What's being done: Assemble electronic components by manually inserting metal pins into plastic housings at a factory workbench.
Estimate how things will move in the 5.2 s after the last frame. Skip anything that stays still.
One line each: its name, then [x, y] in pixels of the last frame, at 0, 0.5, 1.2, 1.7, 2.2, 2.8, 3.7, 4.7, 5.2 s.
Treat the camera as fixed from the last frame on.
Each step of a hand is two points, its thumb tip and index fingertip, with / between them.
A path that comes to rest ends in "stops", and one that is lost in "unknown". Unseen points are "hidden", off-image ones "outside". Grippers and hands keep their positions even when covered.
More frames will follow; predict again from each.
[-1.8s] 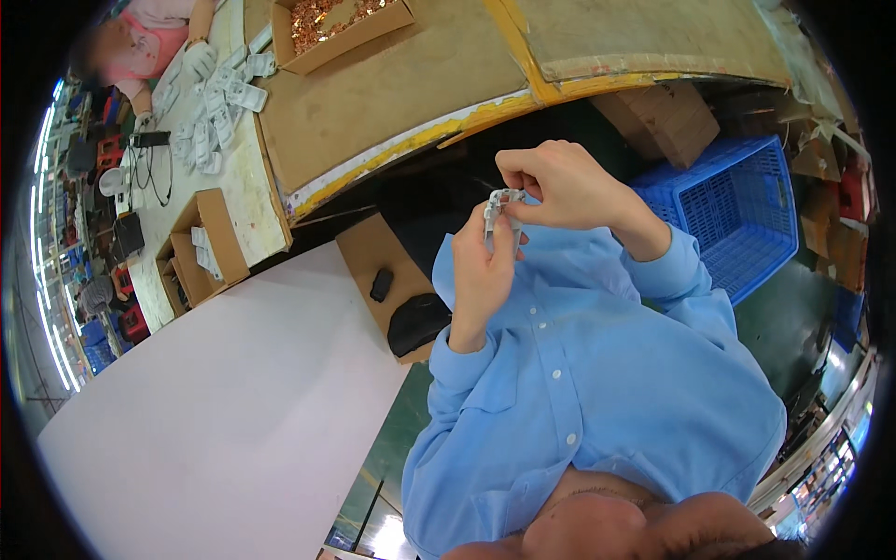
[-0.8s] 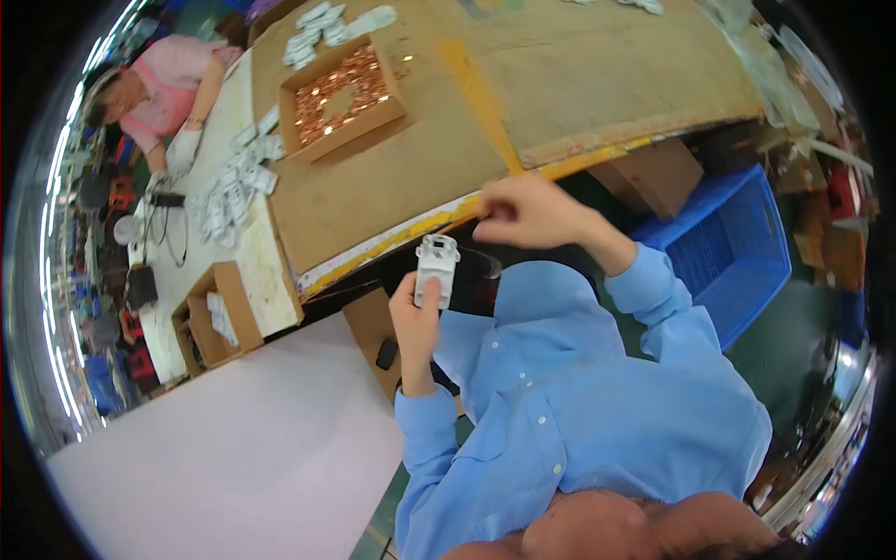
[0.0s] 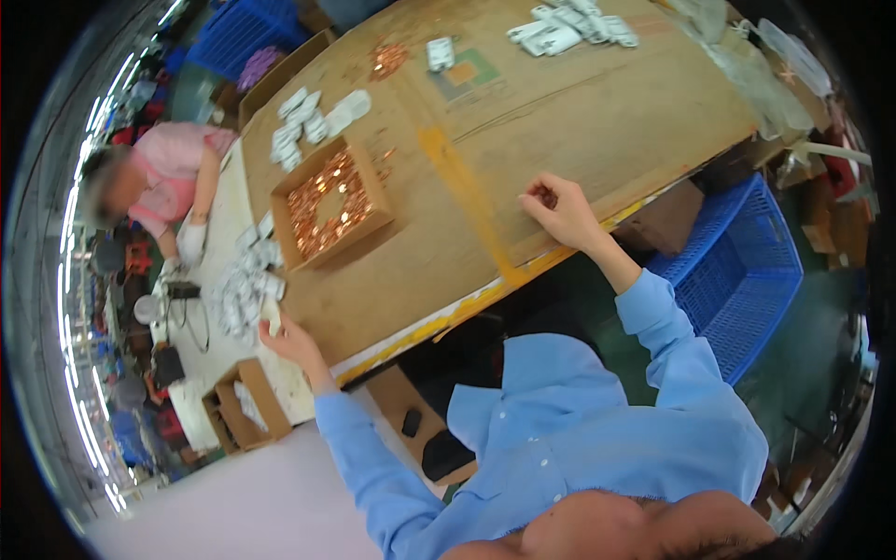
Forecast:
white plastic housing: [559, 43] [559, 43] [522, 43] [333, 365] [334, 367] [337, 358] [417, 388] [449, 426] [446, 424]
left hand: [281, 314]/[262, 320] [372, 333]/[340, 330] [385, 321]/[351, 320] [396, 313]/[360, 310] [387, 319]/[379, 316] [391, 321]/[382, 317] [447, 339]/[436, 328] [485, 370]/[468, 338] [482, 373]/[465, 343]
right hand: [523, 200]/[530, 198] [560, 49]/[540, 26] [567, 50]/[561, 40] [379, 296]/[373, 284] [333, 188]/[340, 177] [347, 172]/[348, 160] [446, 346]/[447, 334] [478, 359]/[480, 351] [478, 357]/[478, 348]

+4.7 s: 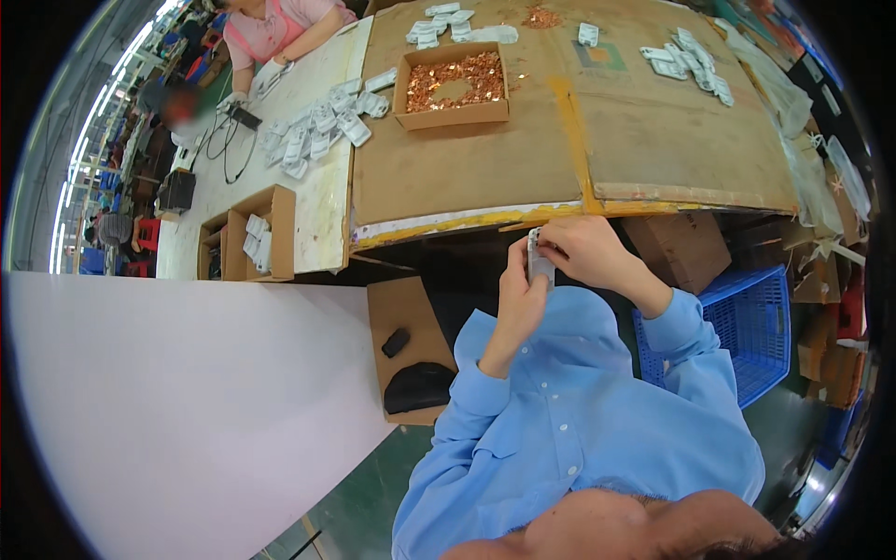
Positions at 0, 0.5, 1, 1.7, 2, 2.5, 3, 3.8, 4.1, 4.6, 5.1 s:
white plastic housing: [539, 259] [539, 253] [543, 258] [537, 257] [538, 260] [537, 260] [533, 259] [523, 260] [513, 253] [371, 223] [336, 173]
left hand: [539, 273]/[534, 239] [540, 270]/[536, 237] [545, 270]/[537, 236] [529, 254]/[539, 244] [533, 257]/[540, 249] [531, 255]/[536, 251] [529, 253]/[533, 251] [524, 245]/[522, 241] [500, 255]/[496, 247] [367, 228]/[365, 226] [335, 172]/[334, 179]
right hand: [545, 253]/[549, 247] [547, 249]/[550, 241] [549, 252]/[553, 245] [544, 256]/[551, 239] [548, 253]/[554, 242] [543, 253]/[551, 240] [540, 255]/[547, 242] [528, 247]/[532, 233] [519, 238]/[524, 225] [548, 165]/[549, 164] [573, 165]/[576, 167]

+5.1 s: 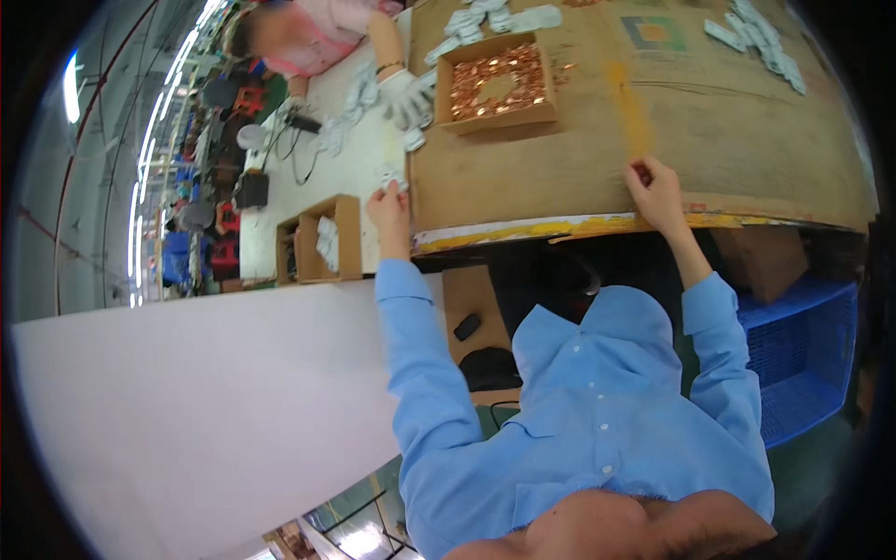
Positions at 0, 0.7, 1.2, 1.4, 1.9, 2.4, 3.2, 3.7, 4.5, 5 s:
white plastic housing: [392, 179] [361, 138] [361, 138] [361, 138] [361, 138] [361, 138] [361, 138] [361, 138] [361, 138] hidden
white plastic housing: [724, 35] [724, 35] [716, 38] [692, 63] [555, 211] [527, 279] [512, 283] [511, 283] [518, 292] [560, 291]
left hand: [392, 178]/[392, 183] [444, 226]/[422, 211] [532, 276]/[524, 262] [555, 265]/[550, 251] [542, 238]/[533, 225] [518, 259]/[535, 253] [541, 284]/[536, 268] [536, 283]/[532, 270] [536, 284]/[525, 263] [570, 285]/[572, 266]
right hand: [626, 168]/[630, 169] [688, 97]/[699, 82] [708, 59]/[724, 44] [695, 92]/[704, 68] [580, 218]/[572, 198] [556, 280]/[551, 271] [522, 73]/[525, 65] [525, 70]/[530, 58] [536, 259]/[532, 258] [575, 285]/[572, 283]

